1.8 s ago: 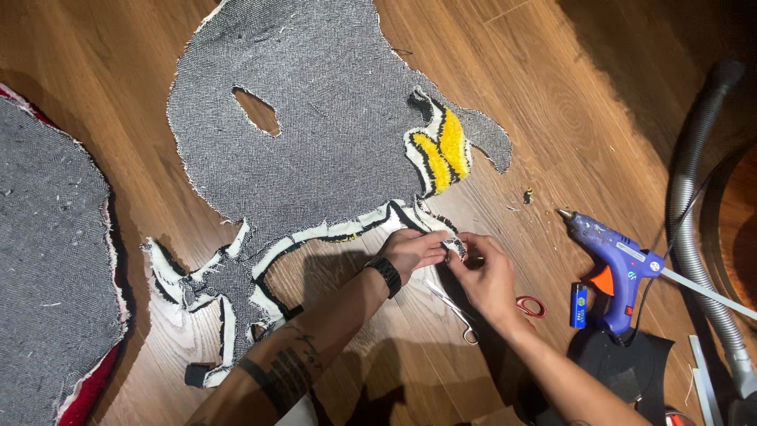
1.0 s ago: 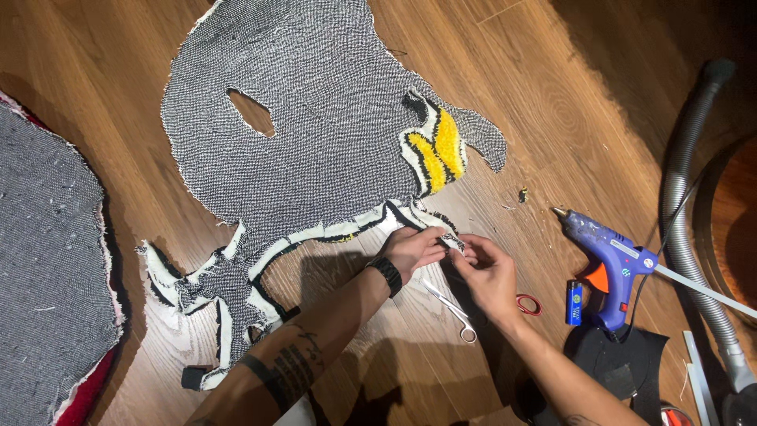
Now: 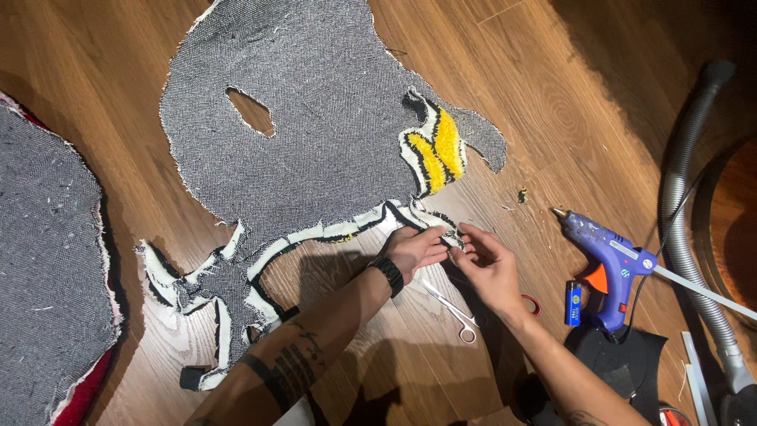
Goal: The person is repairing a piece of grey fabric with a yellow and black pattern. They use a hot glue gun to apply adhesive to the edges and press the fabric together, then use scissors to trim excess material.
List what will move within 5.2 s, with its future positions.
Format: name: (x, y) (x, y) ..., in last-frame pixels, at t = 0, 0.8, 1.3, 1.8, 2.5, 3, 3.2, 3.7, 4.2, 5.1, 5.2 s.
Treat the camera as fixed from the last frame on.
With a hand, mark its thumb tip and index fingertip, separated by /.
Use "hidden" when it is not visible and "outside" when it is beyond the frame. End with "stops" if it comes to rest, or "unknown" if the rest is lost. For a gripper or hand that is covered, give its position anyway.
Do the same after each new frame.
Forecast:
left hand: (448, 226)/(433, 235) (454, 232)/(434, 237) (450, 234)/(440, 236) (446, 238)/(434, 238) (446, 237)/(437, 241) (445, 231)/(431, 239) (447, 232)/(434, 239) (439, 223)/(425, 236) (428, 233)/(420, 241) (439, 249)/(445, 244) (441, 248)/(444, 244)
right hand: (452, 252)/(461, 225) (448, 260)/(445, 247) (449, 260)/(447, 254) (461, 238)/(455, 239) (447, 246)/(447, 242) (447, 241)/(446, 240) (441, 242)/(441, 240) (442, 237)/(442, 245) (449, 231)/(445, 247) (446, 259)/(452, 246) (454, 257)/(454, 246)

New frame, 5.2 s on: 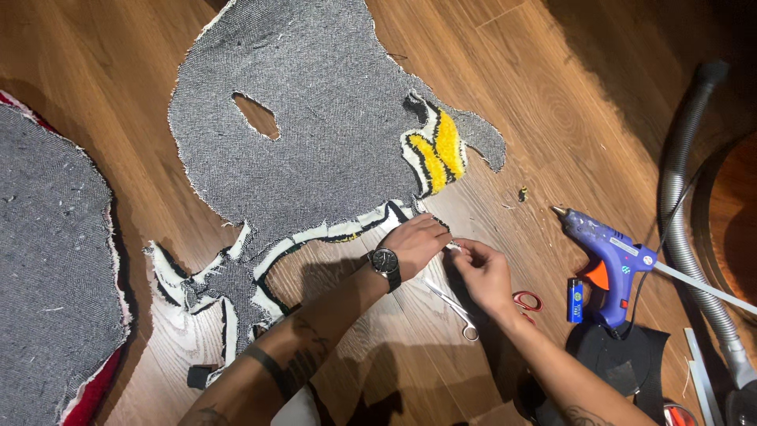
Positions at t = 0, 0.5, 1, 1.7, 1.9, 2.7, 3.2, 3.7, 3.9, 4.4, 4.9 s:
left hand: (441, 246)/(444, 242) (450, 246)/(448, 239) (457, 230)/(450, 227) (444, 242)/(454, 215) (434, 231)/(455, 205) (378, 199)/(380, 209) (331, 243)/(333, 244) (379, 235)/(371, 232) (381, 226)/(378, 203) (350, 243)/(358, 198) (321, 235)/(342, 196)
right hand: (454, 255)/(454, 244) (454, 253)/(454, 236) (468, 240)/(460, 222) (455, 242)/(456, 230) (456, 247)/(461, 232) (452, 237)/(458, 226) (426, 221)/(424, 214) (427, 245)/(418, 231) (419, 256)/(418, 241) (435, 172)/(463, 144) (430, 207)/(451, 165)

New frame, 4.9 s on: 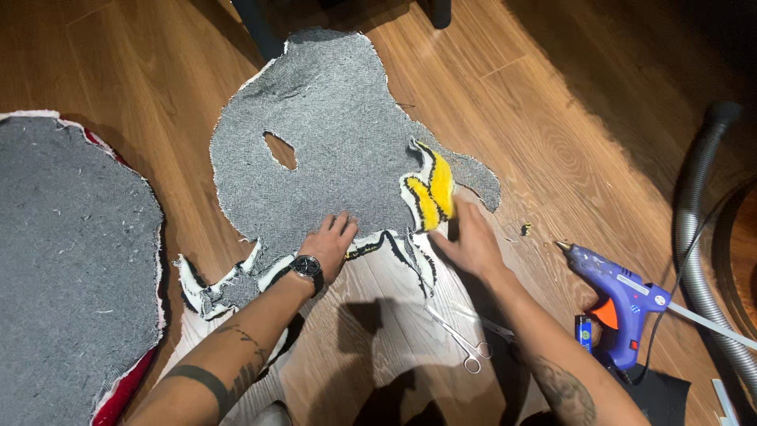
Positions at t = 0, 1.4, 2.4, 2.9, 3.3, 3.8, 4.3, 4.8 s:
grey fabric piece with yellow and black pattern: (331, 176) (320, 180) stops
left hand: (332, 258)/(353, 224) (387, 217)/(371, 198) (401, 208)/(379, 221) (406, 215)/(382, 206) (422, 230)/(411, 203) (425, 316)/(431, 303) (373, 241)/(375, 233) (386, 245)/(394, 236)
right hand: (428, 234)/(449, 196) (582, 208)/(582, 189) (420, 260)/(418, 241) (557, 214)/(555, 212) (589, 225)/(592, 233) (447, 260)/(449, 249) (392, 267)/(402, 253) (404, 247)/(406, 248)

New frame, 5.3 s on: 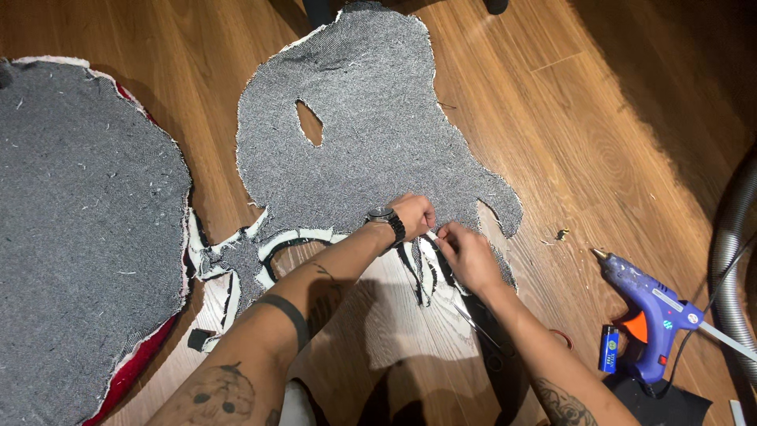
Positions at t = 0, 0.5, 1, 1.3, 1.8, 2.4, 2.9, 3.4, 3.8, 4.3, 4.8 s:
small silver scissors: (475, 325) (475, 325) (475, 325) (475, 325) (475, 325) (475, 325) (475, 325) (475, 325) (475, 325) (476, 331) (499, 323)
left hand: (424, 229)/(431, 229) (425, 231)/(422, 227) (428, 249)/(437, 246) (436, 243)/(437, 246) (439, 241)/(438, 241) (439, 239)/(438, 237) (442, 248)/(443, 243) (444, 242)/(439, 244) (452, 262)/(451, 257) (460, 253)/(455, 253) (462, 250)/(461, 249)
right hand: (439, 244)/(438, 239) (444, 261)/(438, 256) (451, 265)/(449, 254) (439, 276)/(448, 260) (463, 280)/(459, 266) (452, 275)/(454, 263) (452, 257)/(453, 252) (456, 265)/(452, 250) (477, 279)/(480, 264) (486, 368)/(495, 337) (513, 358)/(509, 338)

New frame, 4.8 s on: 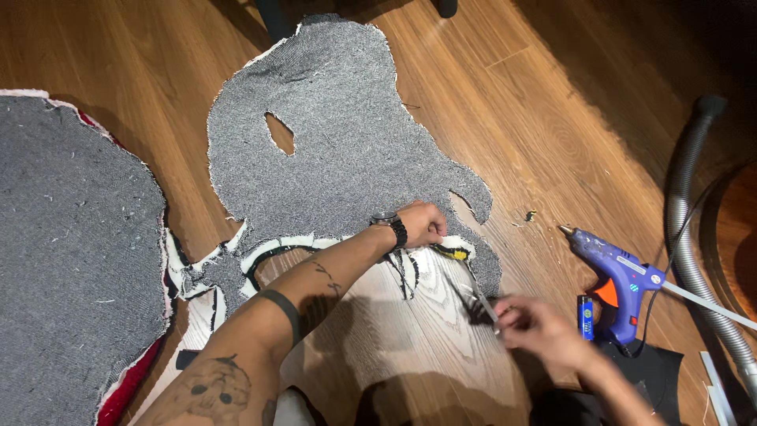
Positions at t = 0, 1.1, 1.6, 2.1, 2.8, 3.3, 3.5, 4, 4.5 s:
small silver scissors: (485, 305) (465, 223) (465, 228) (466, 228) (467, 229) (480, 229) (507, 233) (482, 266) (473, 269)
right hand: (501, 336)/(495, 317) (499, 230)/(488, 204) (495, 233)/(492, 212) (494, 238)/(488, 210) (494, 235)/(485, 213) (509, 247)/(513, 219) (522, 259)/(536, 251) (480, 263)/(489, 291) (475, 268)/(474, 298)

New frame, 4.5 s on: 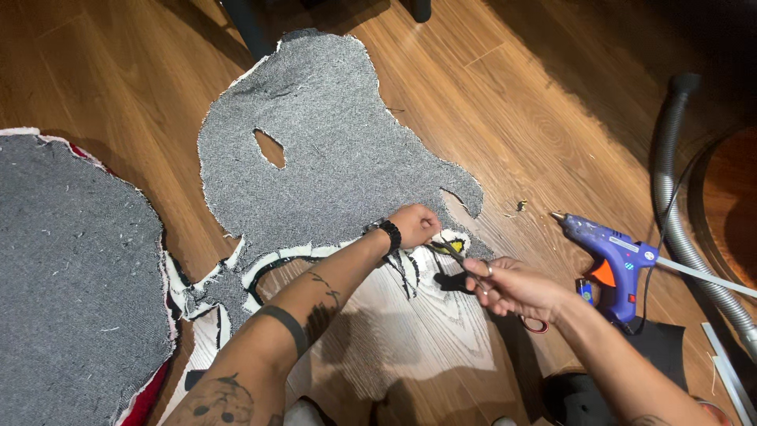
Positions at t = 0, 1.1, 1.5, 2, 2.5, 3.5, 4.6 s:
right hand: (467, 261)/(469, 291) (453, 261)/(456, 288) (453, 260)/(454, 287) (451, 262)/(455, 289) (448, 269)/(451, 292) (451, 276)/(452, 297) (453, 280)/(460, 297)

